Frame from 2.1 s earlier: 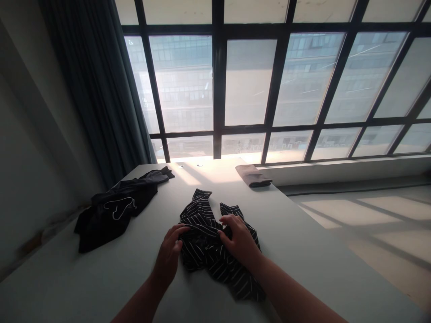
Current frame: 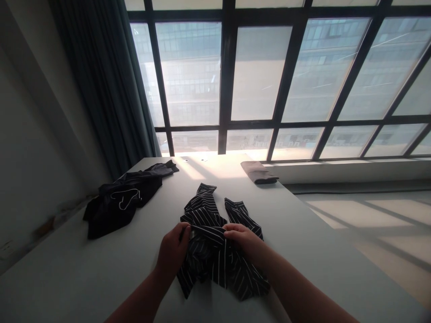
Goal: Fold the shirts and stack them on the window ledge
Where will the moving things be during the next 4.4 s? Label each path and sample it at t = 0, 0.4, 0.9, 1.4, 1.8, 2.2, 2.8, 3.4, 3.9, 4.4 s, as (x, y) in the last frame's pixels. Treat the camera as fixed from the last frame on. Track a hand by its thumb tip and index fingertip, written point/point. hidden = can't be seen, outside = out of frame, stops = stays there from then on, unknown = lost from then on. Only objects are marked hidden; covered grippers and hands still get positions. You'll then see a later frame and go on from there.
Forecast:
black shirt with white stripes: (218, 249) (218, 250) (217, 248) (216, 245) (215, 245) (213, 246) (214, 259) stops
left hand: (189, 228)/(191, 231) (188, 224)/(187, 238) (185, 223)/(191, 230) (184, 221)/(190, 224) (182, 220)/(188, 224) (182, 219)/(189, 223) (203, 238)/(203, 246) (210, 247)/(212, 244) (206, 252)/(207, 255) (201, 248)/(206, 249)
right hand: (221, 234)/(222, 237) (224, 240)/(218, 231) (233, 244)/(230, 238) (225, 233)/(223, 226) (225, 232)/(222, 228) (229, 245)/(214, 244) (215, 246)/(211, 226) (216, 234)/(220, 243) (218, 249)/(220, 253) (223, 244)/(219, 244)

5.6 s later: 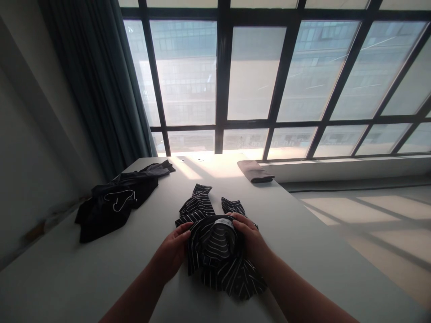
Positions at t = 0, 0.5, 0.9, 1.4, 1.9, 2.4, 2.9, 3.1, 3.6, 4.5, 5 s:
black shirt with white stripes: (217, 248) (216, 248) (217, 245) (217, 247) (218, 247) (219, 247) (223, 245) (223, 245) (222, 245) (224, 200) (230, 202)
left hand: (193, 232)/(192, 224) (204, 254)/(203, 249) (193, 245)/(195, 235) (196, 242)/(193, 240) (191, 240)/(198, 244) (191, 242)/(194, 243) (187, 234)/(186, 237) (187, 231)/(185, 235) (187, 230)/(184, 221) (204, 179)/(198, 165) (167, 102)/(163, 105)
right hand: (232, 220)/(227, 216) (231, 218)/(228, 217) (236, 213)/(233, 212) (229, 213)/(228, 215) (227, 217)/(232, 217) (236, 232)/(226, 241) (237, 231)/(240, 232) (237, 227)/(245, 233) (235, 223)/(233, 217) (253, 151)/(252, 151) (259, 92)/(264, 31)

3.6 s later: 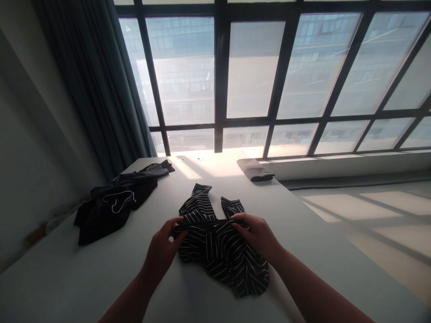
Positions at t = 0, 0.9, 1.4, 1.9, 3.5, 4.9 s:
black shirt with white stripes: (221, 246) (221, 201) (226, 204) (221, 202) (187, 177) (210, 211)
left hand: (186, 231)/(182, 222) (199, 180)/(194, 165) (159, 100)/(155, 104) outside unknown
right hand: (234, 223)/(232, 217) (251, 150)/(250, 149) (255, 87)/(258, 21) unknown

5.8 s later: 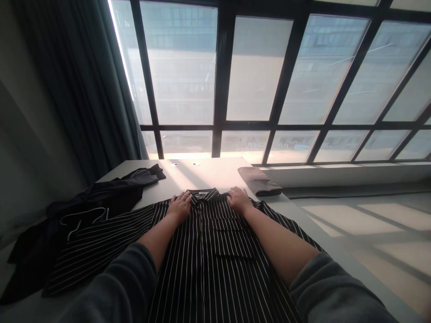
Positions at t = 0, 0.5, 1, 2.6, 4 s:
black shirt with white stripes: (205, 262) (205, 261) (207, 266) (204, 268) (215, 273)
right hand: (226, 199)/(224, 193) (211, 199)/(210, 193) (211, 200)/(211, 194) (277, 222)/(276, 211) (286, 220)/(284, 211)

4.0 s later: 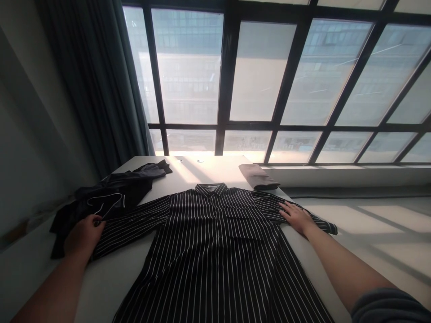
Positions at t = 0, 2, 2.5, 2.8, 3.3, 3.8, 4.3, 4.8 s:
right hand: (281, 210)/(280, 203) outside outside/(286, 300) (260, 241)/(257, 223) (293, 214)/(295, 209) (311, 218)/(316, 220) (320, 219)/(318, 221) (316, 220)/(320, 222)

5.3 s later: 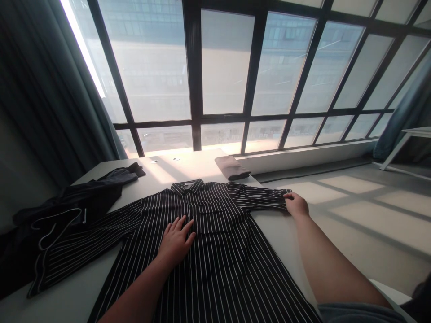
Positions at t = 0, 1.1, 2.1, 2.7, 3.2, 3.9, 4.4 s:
black shirt with white stripes: (197, 254) (197, 254) (195, 251) (197, 250) (198, 248) (194, 245) (194, 245)
left hand: (193, 233)/(193, 220) (193, 233)/(193, 220) (191, 233)/(189, 216) (192, 234)/(194, 220) (194, 233)/(194, 220) (182, 199)/(178, 195) (182, 192)/(177, 186)
right hand: (287, 201)/(283, 197) (228, 186)/(226, 173) (201, 205)/(200, 207) (223, 209)/(225, 198) (218, 192)/(225, 184) (219, 190)/(220, 184) (200, 191)/(202, 185)

